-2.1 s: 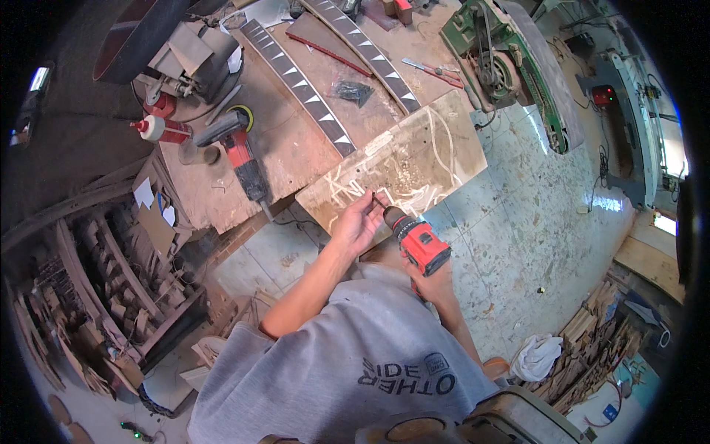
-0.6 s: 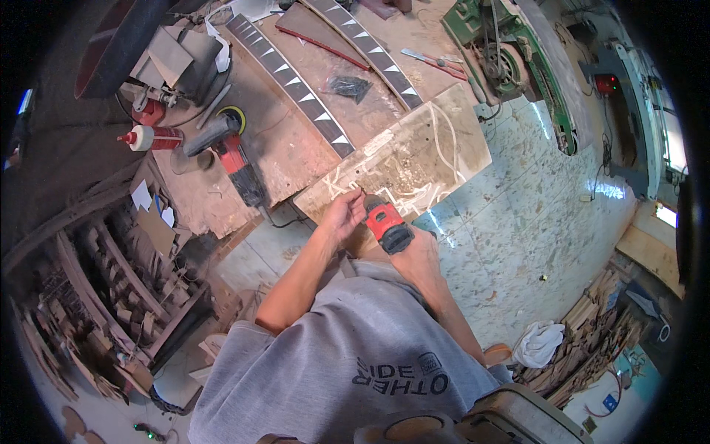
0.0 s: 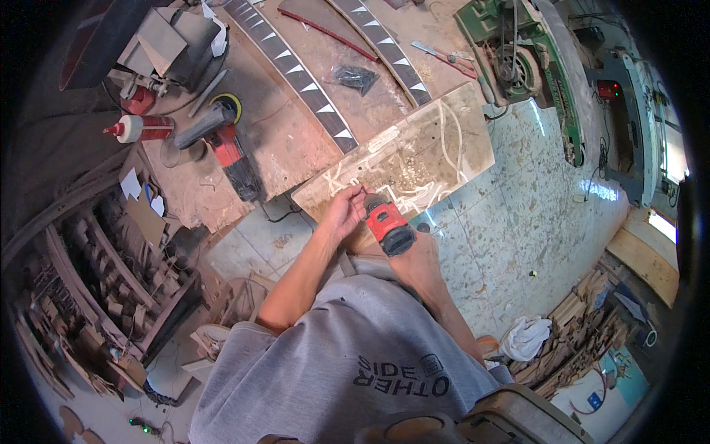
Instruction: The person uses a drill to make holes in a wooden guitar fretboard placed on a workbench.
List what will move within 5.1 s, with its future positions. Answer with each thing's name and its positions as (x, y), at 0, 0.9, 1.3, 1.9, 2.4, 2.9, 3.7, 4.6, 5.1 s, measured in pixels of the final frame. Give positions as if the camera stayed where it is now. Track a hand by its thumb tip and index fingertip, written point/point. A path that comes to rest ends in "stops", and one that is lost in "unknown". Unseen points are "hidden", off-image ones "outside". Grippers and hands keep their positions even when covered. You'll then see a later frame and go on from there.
red and black cordless drill: (388, 226) (386, 206) (404, 210) (427, 229) (411, 235) (408, 233) (389, 231) stops
left hand: (357, 185)/(366, 187) (358, 182)/(368, 185) (362, 189)/(372, 191) (360, 196)/(351, 199) (361, 190)/(370, 198) (358, 191)/(366, 198) (355, 187)/(365, 193) (357, 187)/(367, 194) (358, 188)/(372, 192)
right hand: (385, 247)/(393, 232) (390, 231)/(398, 218) (403, 234)/(411, 226) (419, 252)/(423, 246) (406, 258)/(414, 253) (402, 258)/(411, 249) (389, 248)/(398, 233) (387, 249)/(393, 232) (389, 259)/(395, 233)

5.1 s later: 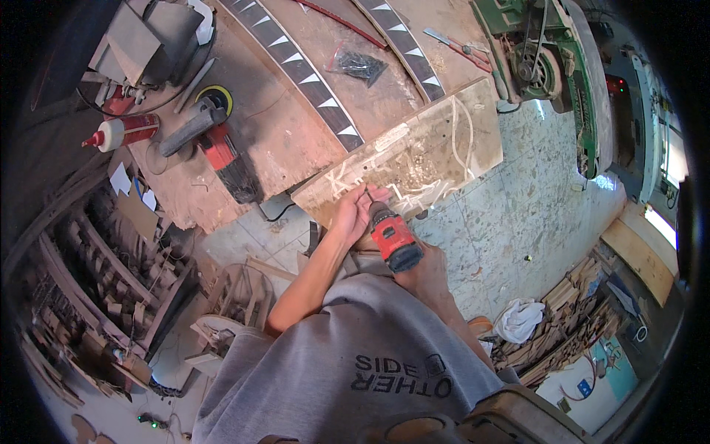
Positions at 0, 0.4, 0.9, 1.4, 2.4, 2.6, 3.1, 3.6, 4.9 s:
left hand: (361, 185)/(375, 189) (361, 183)/(374, 186) (361, 185)/(376, 187) (360, 184)/(372, 190) (362, 183)/(375, 189) (361, 183)/(374, 189) (360, 182)/(375, 189) (312, 60)/(307, 70) (306, 63)/(306, 69)
right hand: (394, 264)/(401, 237) (398, 260)/(403, 237) (398, 259)/(401, 235) (396, 258)/(400, 237) (391, 255)/(398, 229) (391, 254)/(399, 229) (388, 254)/(398, 227) (394, 249)/(400, 230) (386, 258)/(401, 224)

